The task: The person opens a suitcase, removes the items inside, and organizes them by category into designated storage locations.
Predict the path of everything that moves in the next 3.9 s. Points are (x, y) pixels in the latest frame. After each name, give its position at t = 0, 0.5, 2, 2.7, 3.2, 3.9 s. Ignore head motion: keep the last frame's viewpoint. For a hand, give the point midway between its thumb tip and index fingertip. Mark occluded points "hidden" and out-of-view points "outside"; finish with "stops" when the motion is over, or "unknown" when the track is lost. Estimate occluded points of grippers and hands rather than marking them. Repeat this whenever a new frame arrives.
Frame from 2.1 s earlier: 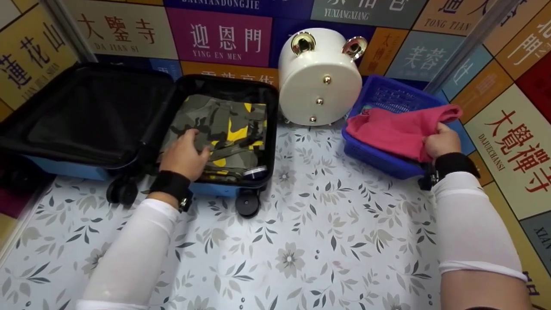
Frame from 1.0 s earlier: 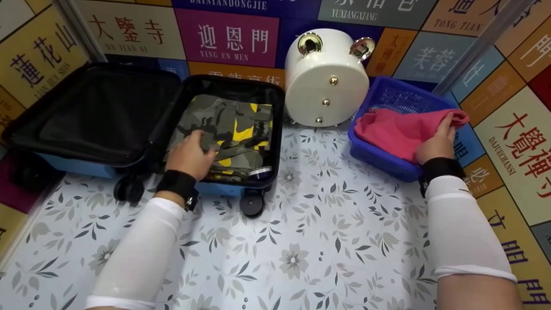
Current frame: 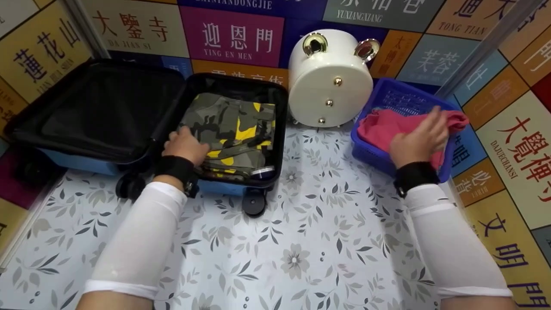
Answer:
camouflage garment with yellow patches: (230, 136) (230, 135) (229, 136) (230, 130) (232, 117) (266, 97)
left hand: (203, 132) (198, 135) (209, 150) (208, 130) (210, 128) (246, 116)
right hand: (425, 117) (280, 121) (253, 143) (257, 134) (266, 119) (304, 97)

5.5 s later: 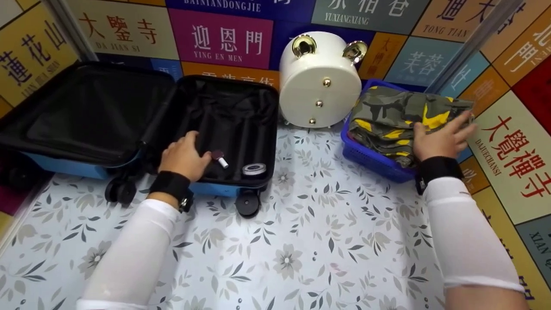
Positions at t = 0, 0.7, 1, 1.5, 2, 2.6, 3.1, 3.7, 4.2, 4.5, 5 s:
camouflage garment with yellow patches: (403, 122) (405, 117) (408, 115) (417, 117) (419, 123) stops
blue plastic basket: (387, 162) (387, 162) (387, 161) (395, 161) (401, 166) stops
white arched drawer with gold knob: (326, 83) (326, 83) (326, 83) (326, 83) (326, 83) (326, 82) (325, 81) (325, 85) (328, 93) (329, 95) (327, 100)
right hand: (445, 115) (408, 136) (411, 136) (423, 136) (359, 112) (333, 80) (331, 80) (334, 84) (339, 98) (342, 102) (341, 110)

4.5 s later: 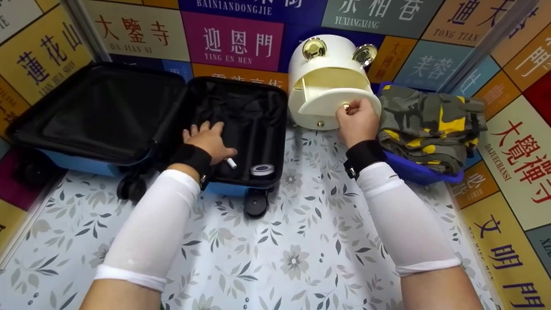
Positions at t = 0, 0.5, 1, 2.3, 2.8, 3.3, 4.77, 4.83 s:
small dark red bottle with white cap: (231, 162) hidden hidden (282, 128) (288, 114) (340, 78) hidden hidden
left hand: (236, 132) (247, 156) (242, 169) (280, 121) (279, 114) (255, 118) unknown
right hand: (351, 105) (350, 113) (355, 117) (294, 117) (297, 113) (343, 78) unknown

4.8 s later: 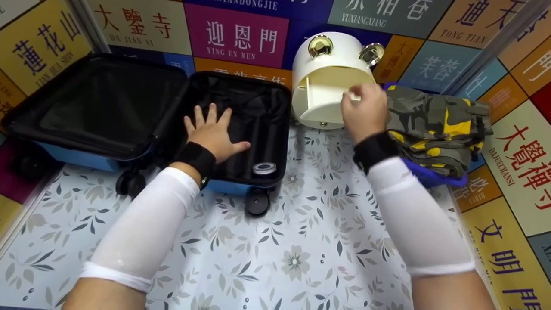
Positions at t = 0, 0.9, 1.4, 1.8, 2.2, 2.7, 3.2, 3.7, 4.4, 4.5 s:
white arched drawer with gold knob: (332, 102) (339, 88) stops
white rectangular drawer with gold knob: hidden (327, 105) (327, 105) (327, 105) (328, 105) (329, 104) (333, 108) (334, 113) stops
right hand: (353, 89) (340, 94) (337, 91) (343, 95) (332, 106) (332, 106) (334, 113) (336, 122) (341, 119) (341, 118)

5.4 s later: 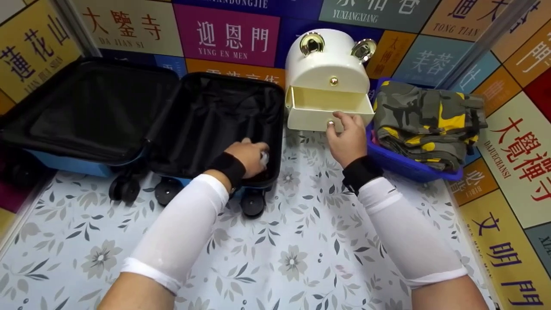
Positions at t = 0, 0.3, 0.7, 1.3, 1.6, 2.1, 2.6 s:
small round jar with white rim: (263, 158) (269, 136) (288, 137) (311, 109) (331, 93) (332, 102) (330, 105)
left hand: (273, 152) (281, 132) (296, 131) (276, 124) (255, 122) (237, 125) (235, 127)
right hand: (335, 115) (317, 114) (287, 127) (316, 98) (337, 86) (340, 95) (337, 98)

